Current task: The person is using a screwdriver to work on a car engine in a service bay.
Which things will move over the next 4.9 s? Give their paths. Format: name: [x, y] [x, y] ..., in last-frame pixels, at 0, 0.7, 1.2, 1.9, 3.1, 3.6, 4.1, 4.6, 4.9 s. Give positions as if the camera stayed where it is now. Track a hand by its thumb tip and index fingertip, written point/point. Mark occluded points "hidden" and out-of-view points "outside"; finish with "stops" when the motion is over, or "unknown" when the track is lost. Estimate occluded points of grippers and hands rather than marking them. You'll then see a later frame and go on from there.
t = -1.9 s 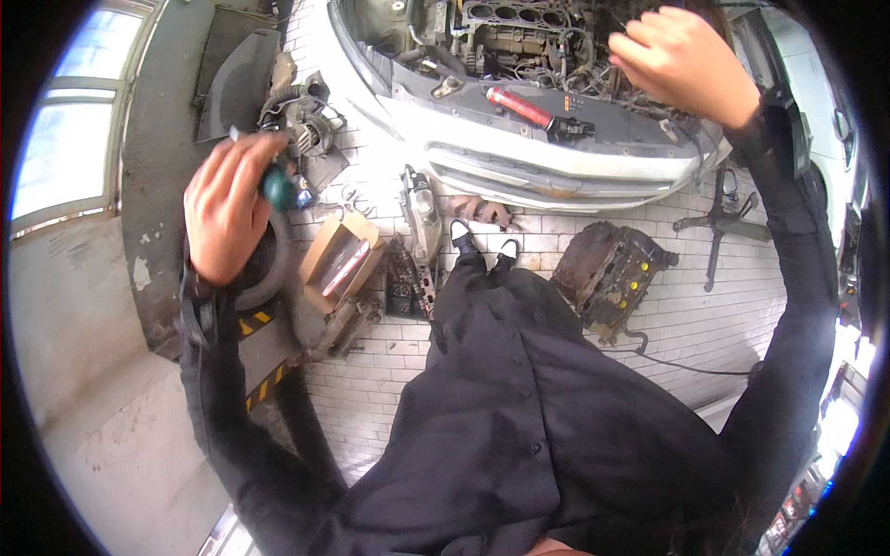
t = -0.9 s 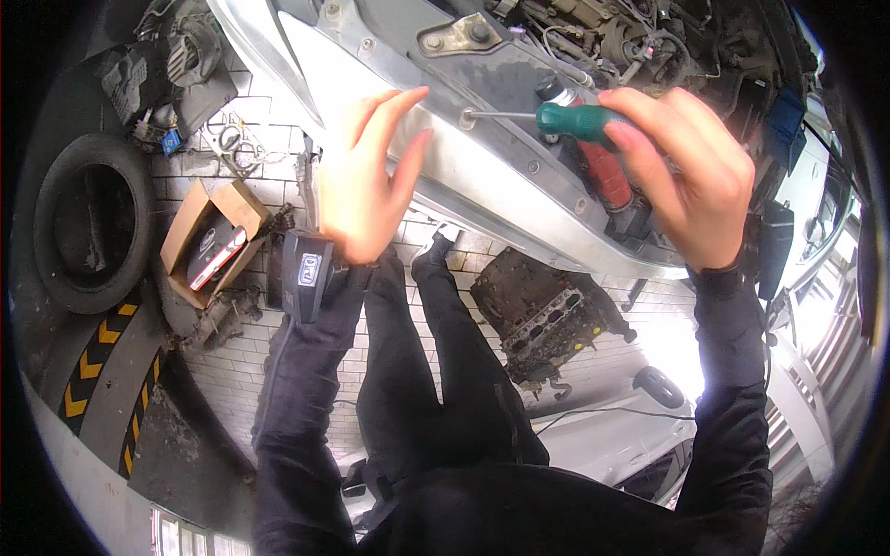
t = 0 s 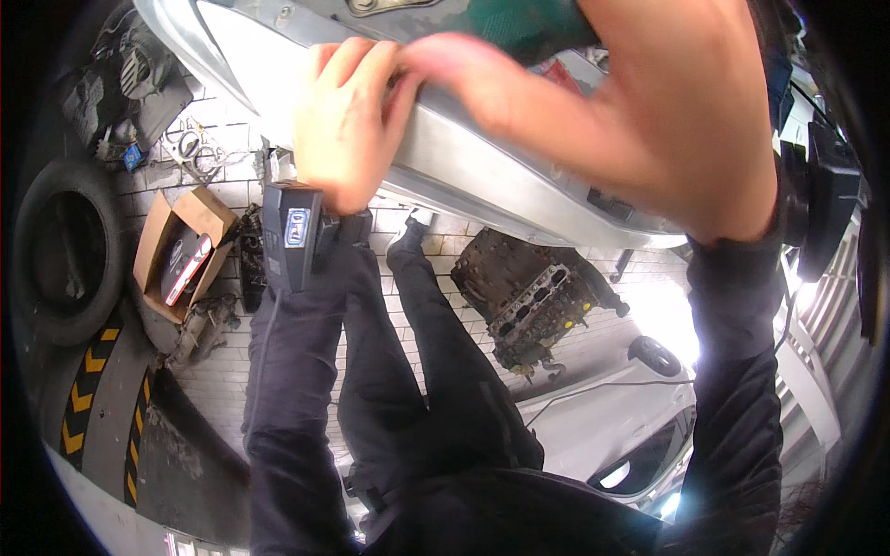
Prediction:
green-handled screwdriver: [508, 25] [405, 42] [477, 61] [572, 102] [530, 99] [487, 91] [438, 85] [514, 40] [632, 107]
left hand: [414, 76]/[409, 65] [395, 77]/[390, 69] [410, 71]/[397, 66] [471, 120]/[506, 101] [462, 118]/[458, 107] [404, 119]/[392, 107] [384, 112]/[376, 93] [438, 121]/[443, 91] [534, 154]/[535, 146]
right hand: [506, 26]/[539, 2] [458, 70]/[479, 47] [542, 76]/[567, 61] [647, 109]/[671, 102] [617, 165]/[643, 127] [674, 261]/[696, 189] [671, 249]/[697, 205] [664, 198]/[688, 183] [693, 217]/[711, 201]

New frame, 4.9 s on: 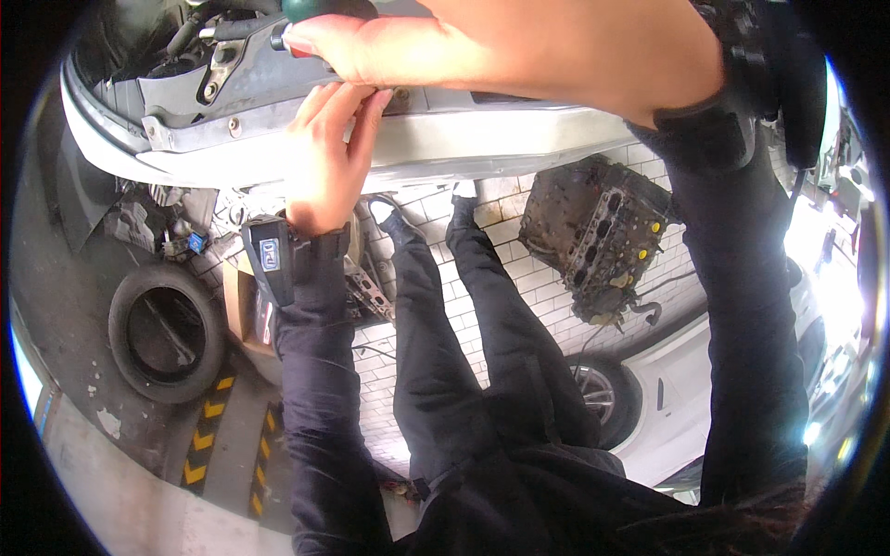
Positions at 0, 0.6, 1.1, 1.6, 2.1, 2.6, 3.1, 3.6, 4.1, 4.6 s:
green-handled screwdriver: [323, 10] hidden hidden hidden hidden hidden [455, 75] [116, 137] [111, 161] [113, 154]
left hand: [380, 101]/[376, 93] [373, 129]/[356, 122] [375, 149]/[361, 138] [384, 147]/[373, 135] [380, 150]/[374, 139] [396, 130]/[393, 119] [431, 100]/[421, 98] [175, 136]/[173, 134] [163, 138]/[163, 133] [167, 133]/[166, 132]
right hand: [342, 54]/[348, 7] [336, 118]/[340, 74] [325, 125]/[381, 96] [372, 114]/[387, 81] [372, 114]/[402, 80] [421, 126]/[426, 79] [451, 52]/[479, 10] [41, 174]/[51, 143] [57, 210]/[55, 192] [58, 203]/[58, 182]

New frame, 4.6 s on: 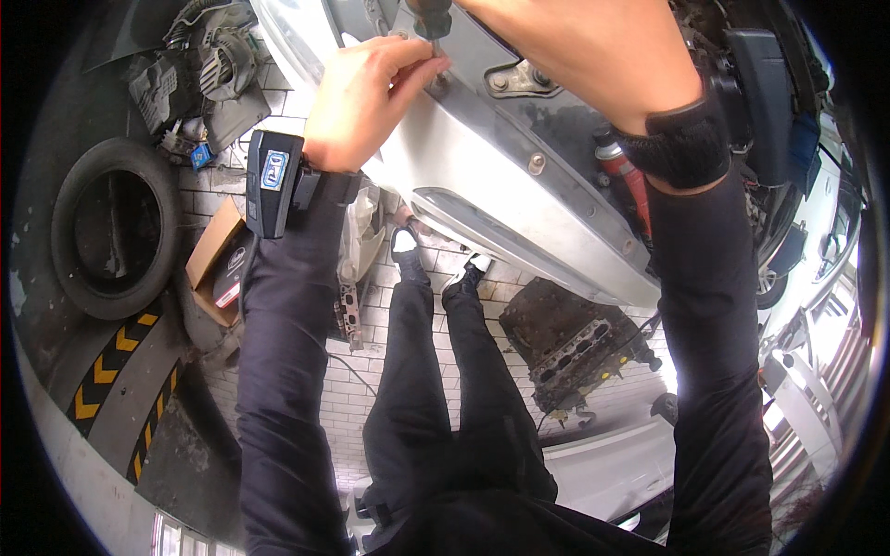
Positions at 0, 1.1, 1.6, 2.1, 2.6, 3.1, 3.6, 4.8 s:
green-handled screwdriver: [431, 22] [412, 56] [622, 225] [688, 316] [711, 358] [711, 332] [722, 321] [720, 382]
left hand: [440, 67]/[429, 60] [416, 80]/[402, 55] [418, 66]/[402, 50] [485, 162]/[504, 129] [688, 335]/[701, 330] [687, 309]/[703, 301] [694, 301]/[706, 295] [627, 332]/[652, 308]
right hand: outside [379, 82]/outside [355, 101]/[350, 26] [635, 261]/[669, 224] [723, 388]/[734, 377] [721, 362]/[732, 352] [738, 338]/[753, 330] [707, 403]/[724, 387]

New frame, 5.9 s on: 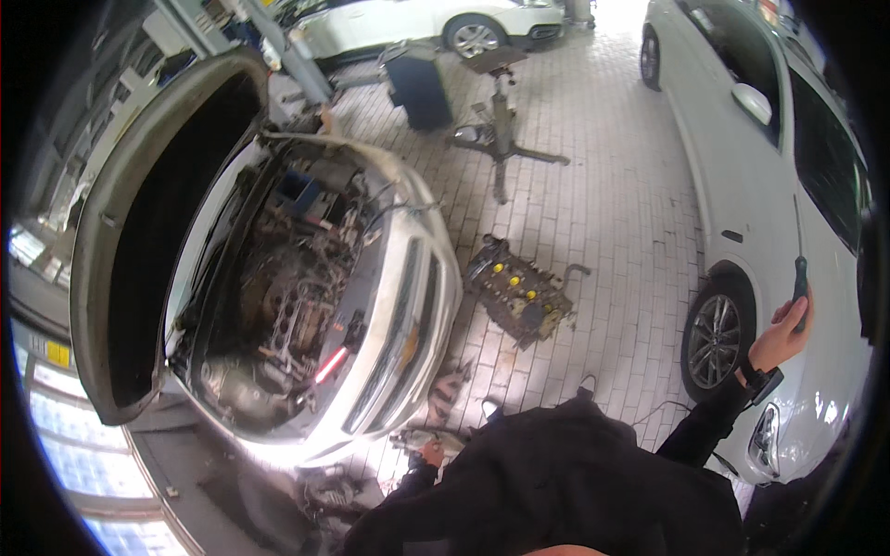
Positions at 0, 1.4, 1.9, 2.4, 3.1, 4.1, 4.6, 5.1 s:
green-handled screwdriver: [801, 272] hidden hidden outside outside outside outside outside
left hand: [442, 445]/[440, 441] [574, 48]/[574, 55] outside outside outside outside outside outside

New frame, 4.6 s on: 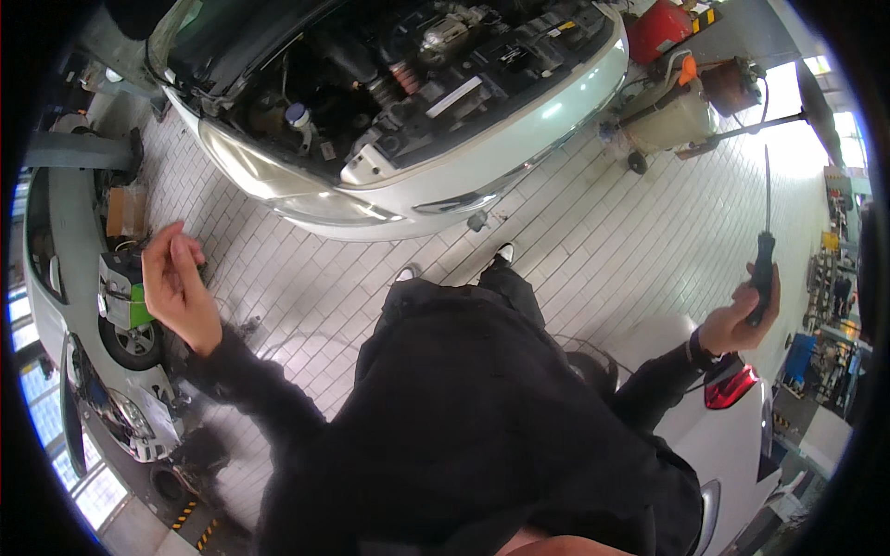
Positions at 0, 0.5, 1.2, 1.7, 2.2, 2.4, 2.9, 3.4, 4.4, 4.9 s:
green-handled screwdriver: [765, 254] [765, 107] [717, 27] [715, 14] [708, 12] [665, 1] [588, 32] [596, 36] [588, 35] [515, 70]
left hand: [181, 240]/[183, 222] [223, 246]/[212, 226] [321, 206]/[295, 190] [532, 118]/[497, 98] [418, 154]/[437, 170] [420, 138]/[432, 147] [446, 122]/[450, 134] [447, 139]/[449, 146] [449, 139]/[448, 144] [527, 75]/[521, 76]
right hand: [762, 294]/[777, 271] [773, 133]/[777, 117] [738, 43]/[723, 38] [734, 29]/[719, 20] [712, 21]/[707, 12] [664, 9]/[662, 5] [585, 35]/[589, 29] [590, 42]/[594, 36] [587, 40]/[590, 34] [537, 71]/[515, 44]

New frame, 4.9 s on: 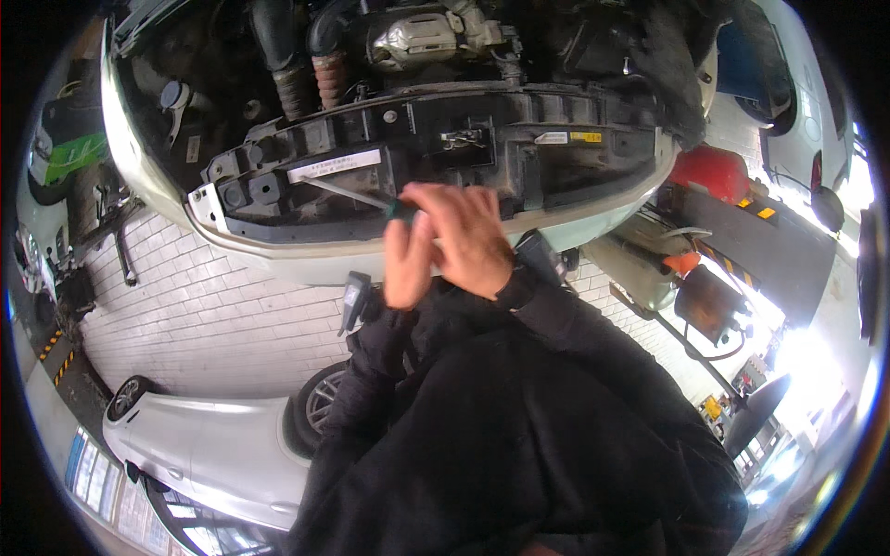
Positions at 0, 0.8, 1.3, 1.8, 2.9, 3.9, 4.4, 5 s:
green-handled screwdriver: [399, 210] [281, 249] [289, 238] [301, 222] [308, 217] [272, 313] [210, 417] [127, 398]
left hand: [416, 220]/[417, 206] [295, 236]/[288, 239] [305, 228]/[296, 230] [311, 217]/[300, 218] [317, 213]/[304, 212] [282, 314]/[271, 315] [212, 413]/[215, 415] [127, 391]/[130, 394]
right hand: [424, 236]/[418, 183] [511, 108]/[518, 106] [515, 110]/[519, 105] [517, 106]/[521, 100] [522, 106]/[518, 102] [649, 217]/[656, 202] [199, 339]/[206, 331] [216, 180]/[233, 173]

